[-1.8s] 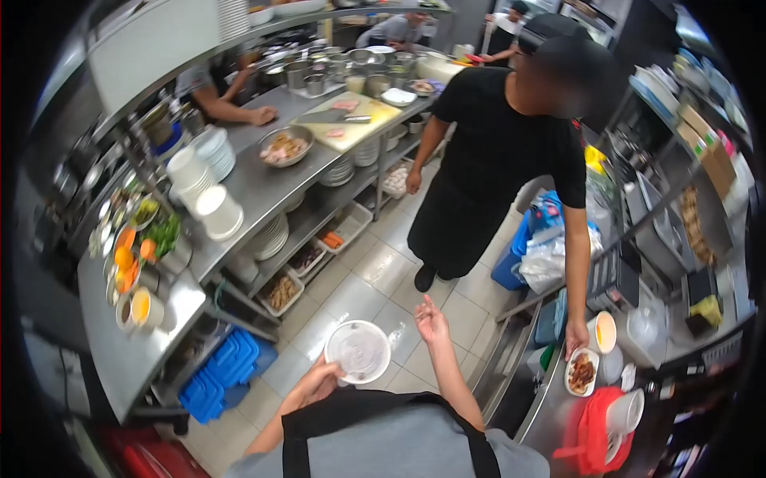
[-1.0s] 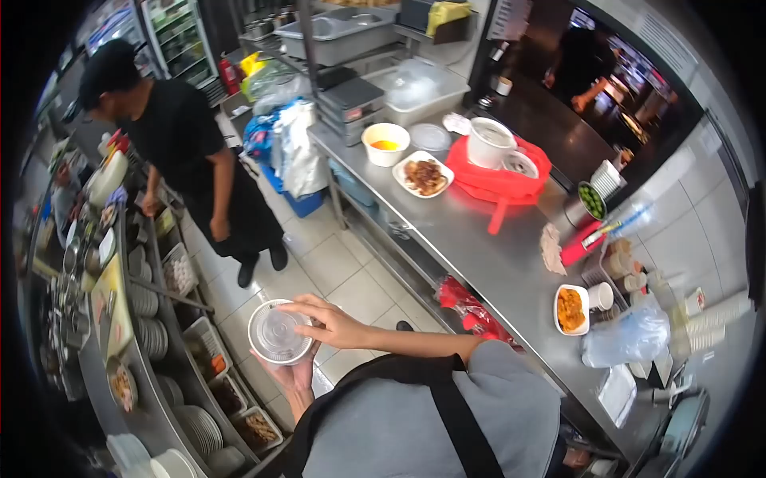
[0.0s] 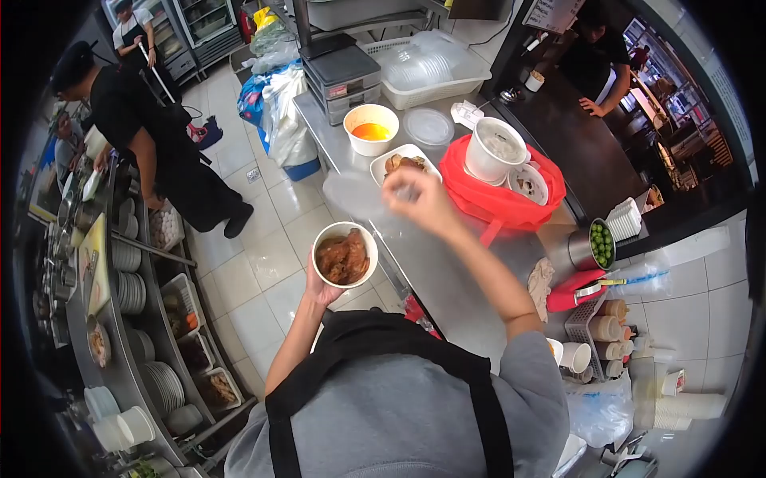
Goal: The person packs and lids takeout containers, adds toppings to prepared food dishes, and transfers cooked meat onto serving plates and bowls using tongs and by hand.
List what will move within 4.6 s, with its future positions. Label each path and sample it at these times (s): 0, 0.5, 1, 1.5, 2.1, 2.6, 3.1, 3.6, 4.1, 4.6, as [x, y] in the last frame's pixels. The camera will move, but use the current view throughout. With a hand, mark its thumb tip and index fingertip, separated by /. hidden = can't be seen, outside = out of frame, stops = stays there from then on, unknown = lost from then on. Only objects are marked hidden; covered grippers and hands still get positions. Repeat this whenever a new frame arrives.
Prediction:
white paper takeout tub: [345, 256] [276, 281] [247, 353] [201, 409] [152, 441] [109, 381] [100, 363] [97, 376] [96, 391] [105, 443]
clear round plastic lid: [357, 195] [426, 124] [416, 128] [321, 236] hidden hidden hidden hidden hidden hidden
portion of brown braised meat: [342, 257] [278, 282] [248, 355] [204, 411] [153, 442] [109, 381] [101, 366] [97, 377] [97, 393] [105, 443]
small white dish: hidden hidden hidden hidden hidden hidden hidden [112, 448] [102, 450] [133, 464]
left hand: [313, 244]/[347, 237] [261, 284]/[290, 262] [231, 369]/[240, 337] [197, 426]/[190, 398] [155, 459]/[152, 442] [117, 450]/[121, 447] [137, 455]/[140, 456] [117, 457]/[116, 454] [111, 460]/[109, 456] [138, 472]/[139, 473]
right hand: [388, 198]/[389, 195] [447, 121]/[445, 124] [438, 112]/[443, 108] [208, 295]/[209, 305] [143, 433]/[154, 437] [102, 367]/[111, 374] [94, 353]/[104, 358] [88, 362]/[99, 370] [88, 377]/[96, 382] [94, 435]/[98, 433]

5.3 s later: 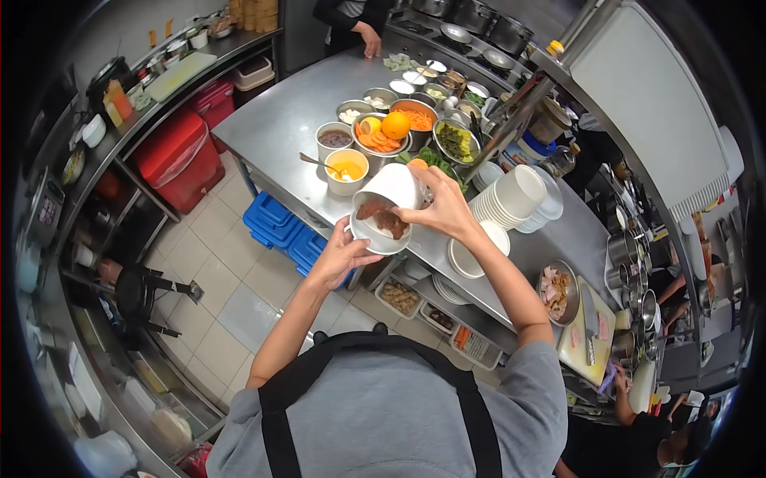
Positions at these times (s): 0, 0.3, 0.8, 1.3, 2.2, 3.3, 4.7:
white paper takeout tub: [390, 195] [342, 182] [241, 164] [238, 109] [256, 99] stops
portion of brown braised meat: [382, 217] [340, 213] [252, 195] [242, 133] [257, 123] stops
small white dish: [381, 233] [340, 224] [251, 200] [242, 137] [256, 127] stops
left hand: [367, 241]/[360, 216] [327, 234]/[322, 219] [238, 204]/[239, 197] [232, 138]/[232, 136] [245, 129]/[251, 126] stops
right hand: [401, 212]/[414, 165] [351, 201]/[361, 151] [255, 181]/[253, 134] [244, 118]/[247, 90] [255, 106]/[267, 86] [249, 101]/[263, 86] [251, 100]/[256, 84]

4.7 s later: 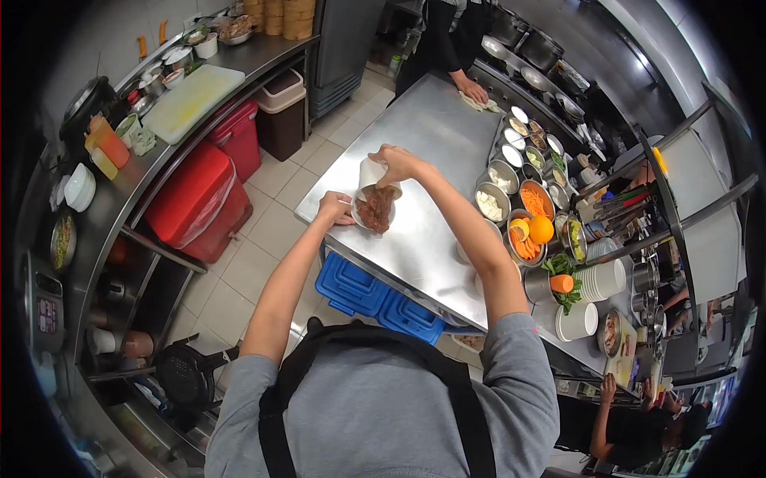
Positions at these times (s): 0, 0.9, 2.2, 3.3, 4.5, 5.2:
white paper takeout tub: [375, 177] [373, 179] [378, 181] [412, 176] hidden hidden
left hand: [351, 209]/[350, 202] [350, 210]/[351, 203] [360, 214]/[359, 213] [355, 223]/[355, 209] [161, 459]/[156, 462] outside
right hand: [381, 186]/[373, 154] [384, 197]/[382, 157] [389, 197]/[381, 159] [426, 172]/[427, 169] [150, 474]/[129, 457] unknown

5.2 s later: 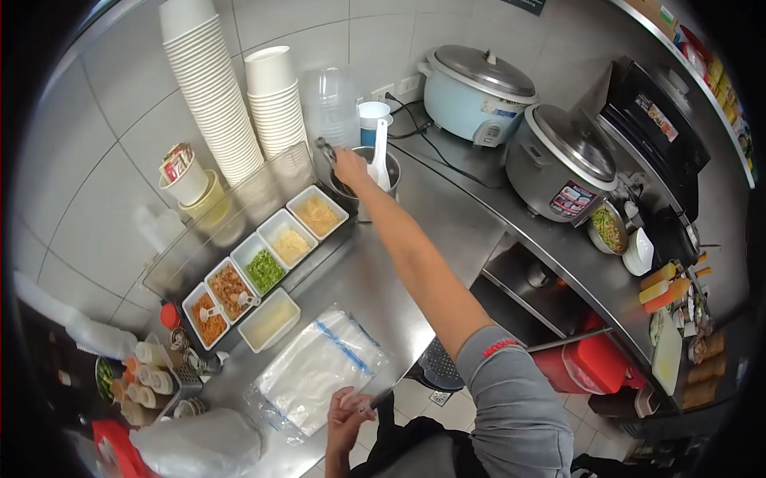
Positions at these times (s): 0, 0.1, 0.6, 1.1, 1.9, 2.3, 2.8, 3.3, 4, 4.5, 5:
metal tongs: [329, 153] [329, 150] [617, 322] hidden hidden hidden hidden hidden hidden hidden hidden
left hand: [365, 412]/[362, 403] [367, 413]/[365, 406] [469, 389]/[457, 396] outside outside stops
right hand: [335, 163]/[338, 152] [332, 157]/[336, 150] [576, 299]/[570, 296] outside unknown

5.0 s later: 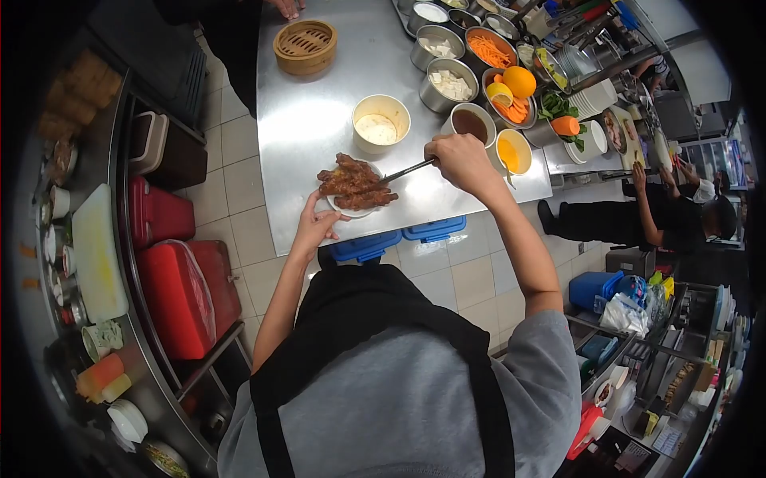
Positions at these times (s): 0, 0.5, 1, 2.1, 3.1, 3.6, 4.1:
metal tongs: [408, 170] [392, 174] [369, 168] [377, 159] [396, 183] [393, 178] [406, 174]
right hand: [441, 160]/[438, 160] [424, 166]/[418, 161] [387, 156]/[383, 157] [404, 139]/[403, 144] [420, 175]/[421, 178] [415, 165]/[415, 168] [437, 162]/[431, 160]

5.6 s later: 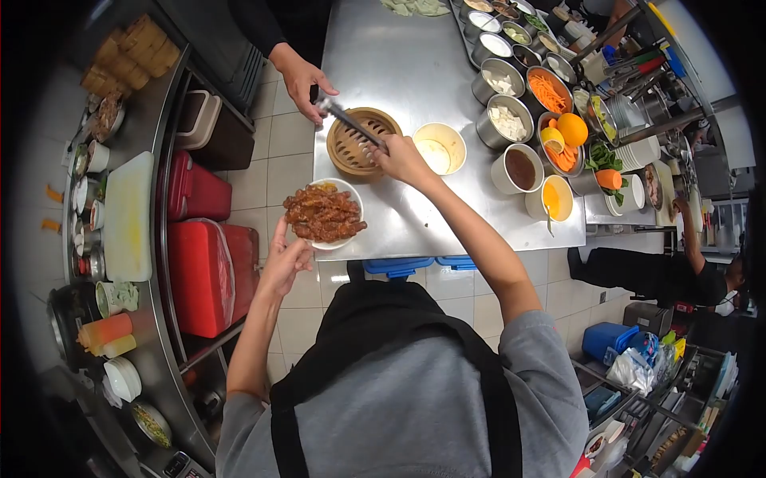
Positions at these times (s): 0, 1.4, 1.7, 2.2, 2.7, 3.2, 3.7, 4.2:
portion of brown braised meat: [323, 213] [362, 138] stops
small white dish: [327, 215] [364, 142] [364, 142] [364, 142] [364, 142] hidden hidden hidden
metal tongs: [356, 125] [368, 77] [368, 77] [452, 35] [505, 210] [603, 198] [609, 254] [579, 261]
large white plate: hidden hidden hidden hidden hidden [655, 127] [622, 108] [680, 187]
left hand: [309, 242]/[297, 210] [315, 182]/[307, 159] [301, 193]/[293, 171] [296, 210]/[294, 185] [527, 235]/[527, 192] [605, 197]/[602, 200] [603, 250]/[607, 227] [581, 258]/[580, 226]
right hand: [374, 149]/[381, 151] [382, 117]/[384, 115] [380, 118]/[384, 116] [429, 63]/[429, 57] [511, 247]/[563, 203] [672, 158]/[673, 157] [639, 131]/[644, 133] [686, 199]/[685, 194]

